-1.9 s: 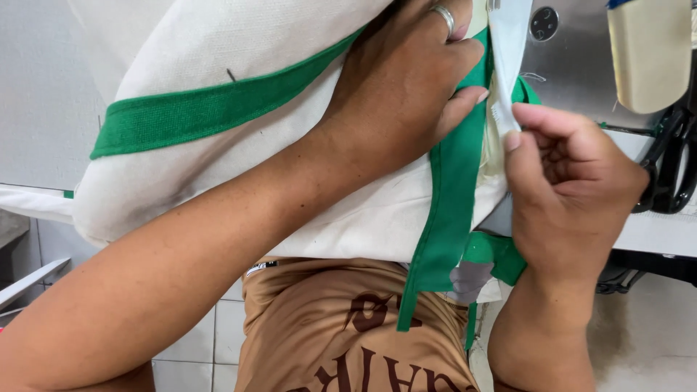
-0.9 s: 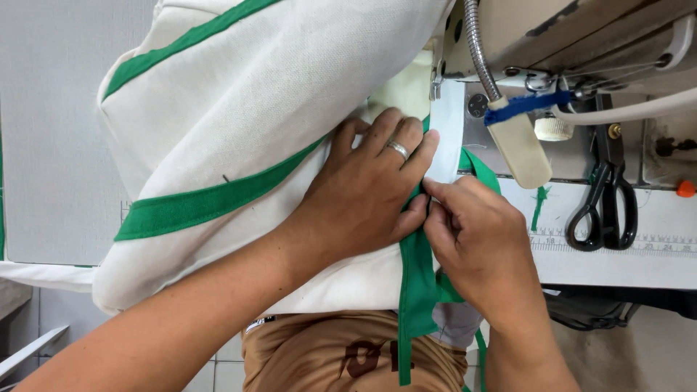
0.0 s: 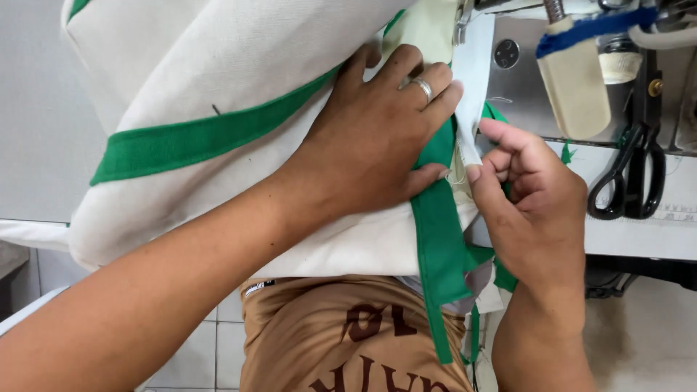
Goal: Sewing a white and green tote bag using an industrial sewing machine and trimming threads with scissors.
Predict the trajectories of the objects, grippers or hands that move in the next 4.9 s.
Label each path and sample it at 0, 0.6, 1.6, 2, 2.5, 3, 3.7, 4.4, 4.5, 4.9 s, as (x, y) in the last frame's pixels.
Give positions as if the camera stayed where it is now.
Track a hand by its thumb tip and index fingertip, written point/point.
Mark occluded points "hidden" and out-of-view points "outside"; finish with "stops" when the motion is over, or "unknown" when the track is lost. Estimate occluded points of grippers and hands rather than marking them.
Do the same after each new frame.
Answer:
white and green tote bag: (272, 120) (282, 121) (289, 111) (286, 99) (290, 98) (286, 101) (287, 98) (281, 78) (281, 78) (281, 70)
left hand: (436, 174)/(452, 90) (441, 181)/(455, 95) (449, 164)/(456, 100) (449, 157)/(456, 95) (436, 176)/(435, 109) (436, 177)/(435, 117) (435, 179)/(448, 122) (433, 160)/(452, 89) (434, 159)/(449, 87) (437, 152)/(454, 81)
right hand: (476, 166)/(484, 125) (460, 178)/(446, 155) (476, 118)/(471, 74) (477, 112)/(474, 62) (459, 158)/(476, 141) (462, 154)/(453, 142) (458, 154)/(448, 138) (456, 135)/(449, 115) (458, 131)/(451, 111) (461, 124)/(450, 104)

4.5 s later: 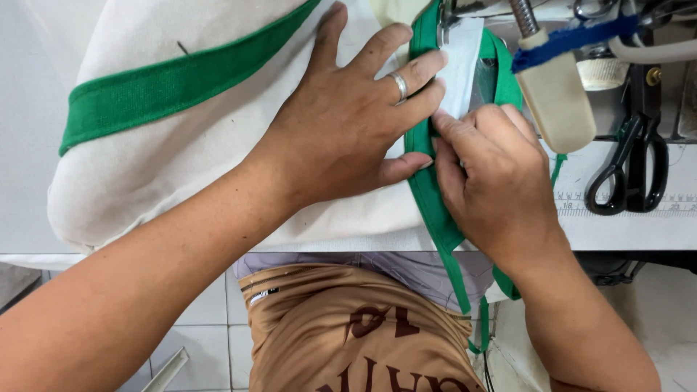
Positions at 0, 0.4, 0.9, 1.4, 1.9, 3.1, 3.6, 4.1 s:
white and green tote bag: (256, 89) (256, 81) (253, 71) (239, 71) (285, 93) (279, 126) (278, 133) (272, 137)
left hand: (422, 162)/(433, 87) (425, 155)/(438, 80) (426, 140)/(429, 68) (426, 135)/(430, 62) (350, 59)/outside (463, 192)/(466, 194) (426, 224)/(411, 233) (407, 213)/(398, 218)
right hand: (445, 132)/(436, 112) (447, 124)/(435, 105) (446, 112)/(438, 91) (463, 196)/(458, 135) (402, 264)/(459, 169) (397, 326)/(414, 312) (407, 319)/(401, 299) (407, 333)/(416, 283)

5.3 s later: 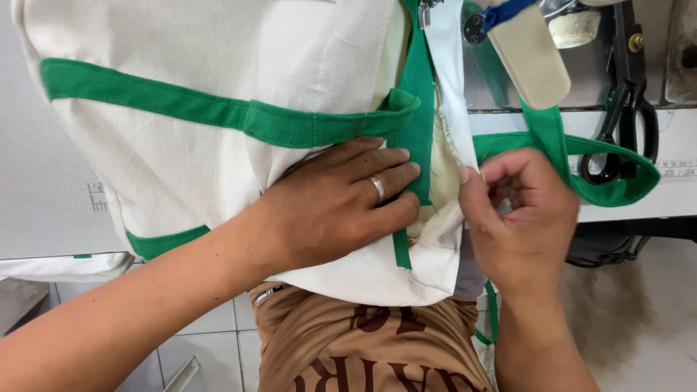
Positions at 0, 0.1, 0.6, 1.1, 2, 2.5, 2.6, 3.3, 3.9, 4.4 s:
left hand: (407, 200)/(400, 203) (409, 197)/(408, 202) (428, 206)/(426, 198) (424, 208)/(423, 204) (423, 247)/(419, 260) (445, 277)/(427, 247) (437, 244)/(430, 232) (420, 194)/(433, 159) (425, 195)/(415, 166) (411, 204)/(419, 164)
right hand: (462, 169)/(475, 185) (462, 178)/(476, 183) (449, 177)/(467, 157) (464, 182)/(467, 165) (426, 195)/(457, 162) (446, 188)/(454, 162) (447, 191)/(454, 163) (436, 218)/(424, 188) (434, 217)/(420, 202) (434, 188)/(437, 172)

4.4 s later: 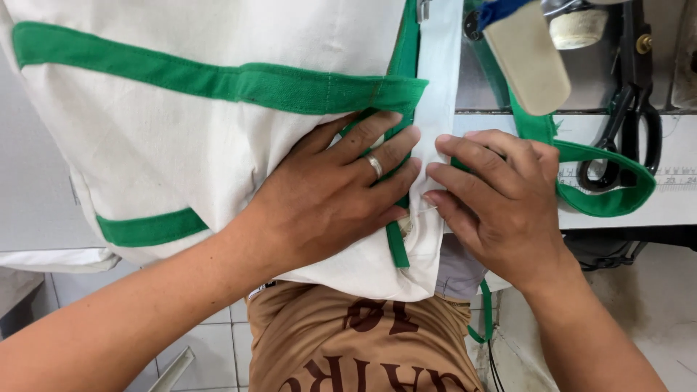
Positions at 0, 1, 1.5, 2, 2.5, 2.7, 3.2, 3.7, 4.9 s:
white and green tote bag: (245, 114) (242, 117) (245, 116) (246, 119) (246, 116) (247, 118) (239, 114) (236, 111) (237, 85)
left hand: (403, 203)/(412, 162) (401, 210)/(426, 149) (400, 206)/(429, 144) (401, 205)/(385, 186) (407, 188)/(417, 167) (406, 207)/(408, 167) (391, 213)/(409, 166) (385, 211)/(403, 166) (384, 184)/(400, 121)
right hand: (428, 187)/(431, 172) (406, 223)/(433, 191) (411, 219)/(433, 185) (438, 225)/(434, 196) (419, 227)/(409, 208) (414, 235)/(410, 205) (413, 156)/(425, 101) (411, 155)/(423, 100) (434, 171)/(447, 85)

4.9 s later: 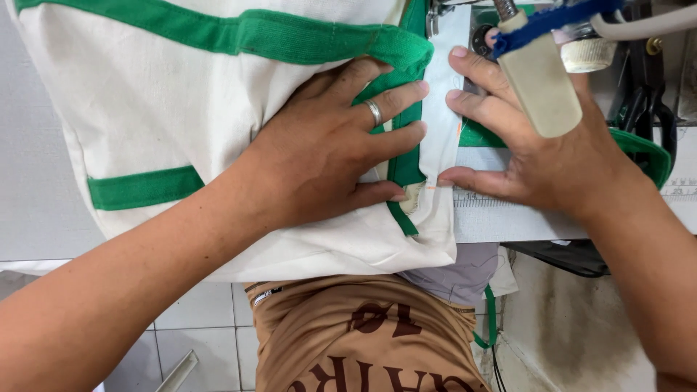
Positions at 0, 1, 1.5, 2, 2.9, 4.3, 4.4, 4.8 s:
left hand: (394, 193)/(410, 133) (436, 116)/(406, 124) (404, 180)/(405, 140) (407, 182)/(416, 141) (403, 179)/(393, 170) (400, 180)/(411, 124) (395, 176)/(415, 110) (401, 164)/(418, 100)
right hand: (442, 181)/(456, 98) (428, 194)/(438, 164) (411, 203)/(407, 186) (434, 222)/(419, 208) (427, 239)/(409, 232) (424, 183)/(436, 87) (427, 182)/(436, 86) (440, 167)/(438, 75)

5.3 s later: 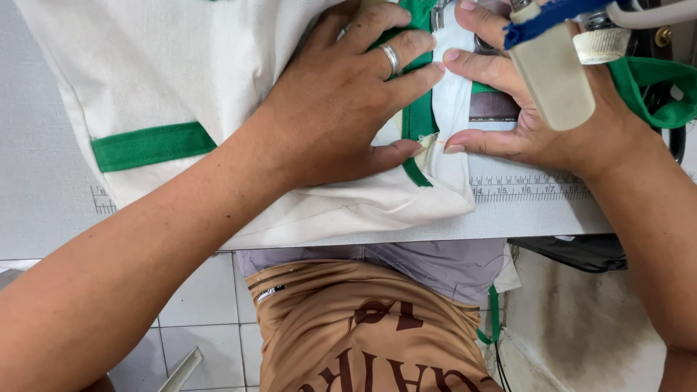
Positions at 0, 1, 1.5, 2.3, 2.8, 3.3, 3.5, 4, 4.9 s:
white and green tote bag: (248, 78) (237, 64) (234, 65) (262, 125) (252, 94) (252, 93) (243, 97) stops
left hand: (419, 144)/(432, 70) (415, 125)/(424, 41) (416, 121)/(424, 31) (442, 365)/(395, 355) (391, 219)/(411, 104) (394, 223)/(417, 98) (391, 225)/(418, 96) (393, 224)/(429, 107) (393, 216)/(420, 133)
right hand: (454, 146)/(450, 52) (454, 124)/(451, 26) (455, 117)/(454, 15) (421, 220)/(404, 172) (442, 275)/(431, 252) (431, 177)/(456, 188) (463, 163)/(475, 181) (465, 186)/(453, 170) (438, 197)/(430, 174)

